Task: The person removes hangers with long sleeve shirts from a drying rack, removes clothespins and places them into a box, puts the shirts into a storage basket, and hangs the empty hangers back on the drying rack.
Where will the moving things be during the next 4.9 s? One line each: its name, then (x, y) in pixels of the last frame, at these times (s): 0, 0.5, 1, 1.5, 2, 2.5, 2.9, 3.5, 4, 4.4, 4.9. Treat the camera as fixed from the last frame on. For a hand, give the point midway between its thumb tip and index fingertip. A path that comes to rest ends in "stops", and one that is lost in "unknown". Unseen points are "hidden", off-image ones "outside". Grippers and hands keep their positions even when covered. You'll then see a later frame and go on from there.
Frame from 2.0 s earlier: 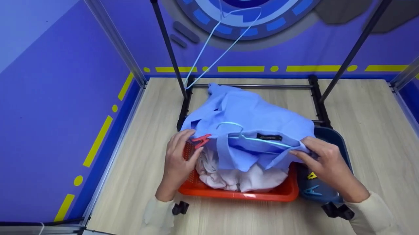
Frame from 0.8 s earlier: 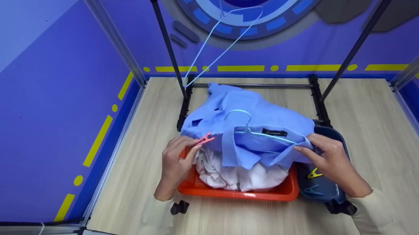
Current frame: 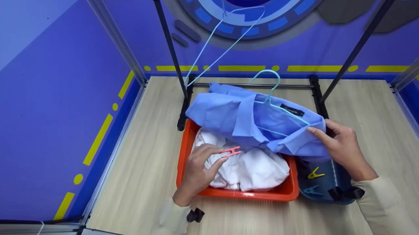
light blue wire hanger: (272, 108) (280, 107) (284, 107) (284, 107) (281, 107) (280, 109) (277, 111) (271, 117) (257, 129) (253, 136) (250, 138)
red clothespin: (230, 152) (255, 164) (280, 172) (299, 178) (305, 178) stops
left hand: (229, 157) (252, 168) (279, 176) (298, 179) (306, 180) (305, 176) (293, 154) (259, 125) (257, 132) (252, 136) (246, 139)
right hand: (312, 130) (317, 127) (320, 127) (319, 127) (318, 129) (319, 132) (318, 133) (314, 136) (305, 146) (300, 153) (306, 150)

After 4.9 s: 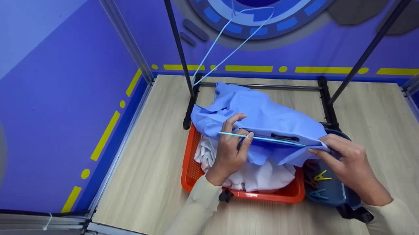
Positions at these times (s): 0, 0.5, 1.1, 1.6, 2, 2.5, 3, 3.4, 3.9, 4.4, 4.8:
blue long sleeve shirt: (260, 121) (262, 121) (265, 122) (266, 122) (265, 123) (263, 125) (261, 131) (258, 132) (258, 134) (256, 138) (256, 139)
light blue wire hanger: (257, 138) (256, 138) (256, 138) (252, 138) (252, 139) (254, 145) (251, 141) (251, 147) (252, 150) (255, 140) (246, 131)
left hand: (253, 139) (253, 141) (252, 142) (246, 140) (243, 140) (243, 142) (236, 141) (237, 146) (236, 148) (229, 146) (217, 141)
right hand: (313, 152) (326, 145) (333, 137) (334, 138) (333, 139) (327, 143) (309, 157) (298, 167) (280, 169) (276, 173) (292, 166)

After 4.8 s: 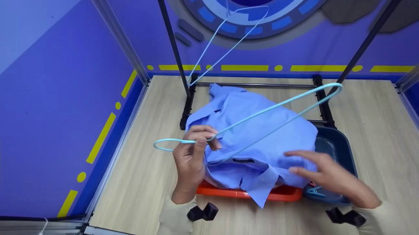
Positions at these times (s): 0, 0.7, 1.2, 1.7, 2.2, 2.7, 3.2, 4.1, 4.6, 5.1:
light blue wire hanger: (242, 131) (242, 143) (243, 152) (276, 123) (346, 73) (367, 45) (367, 26) (342, 35) (349, 39) (349, 39)
left hand: (213, 141) (231, 139) (248, 147) (244, 135) (247, 156) (236, 164) (225, 169) (217, 173) (219, 173) (223, 169)
right hand: (289, 164) (336, 139) (296, 172) (323, 151) (376, 122) (397, 90) (390, 63) (366, 72) (366, 108) (285, 165)

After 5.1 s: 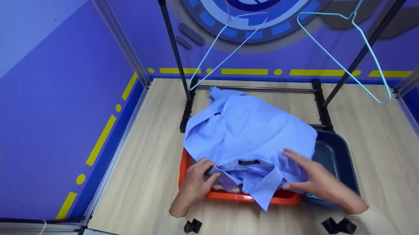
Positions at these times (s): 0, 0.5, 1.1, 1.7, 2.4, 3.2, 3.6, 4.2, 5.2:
blue long sleeve shirt: (251, 142) (253, 138) (257, 134) (259, 140) (247, 146) (251, 151) (252, 150) (254, 147) (271, 154)
orange plastic basket: (240, 165) (240, 165) (240, 165) (240, 165) (240, 165) (240, 165) (240, 165) (231, 167) (239, 155)
left hand: (222, 172) (239, 173) (271, 182) (254, 161) (237, 153) (257, 176) (237, 204) (256, 211) (259, 193)
right hand: (284, 168) (274, 168) (258, 164) (265, 188) (285, 170) (263, 174) (269, 165) (273, 159) (308, 163)

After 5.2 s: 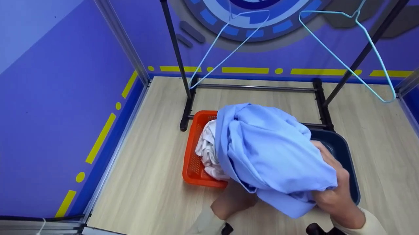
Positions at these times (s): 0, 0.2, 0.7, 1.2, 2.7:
blue long sleeve shirt: (272, 153) (272, 149) (265, 155) (258, 155) hidden
left hand: (258, 193) (267, 202) (251, 158) (242, 145) unknown
right hand: (309, 163) (313, 157) (287, 189) (272, 175) unknown

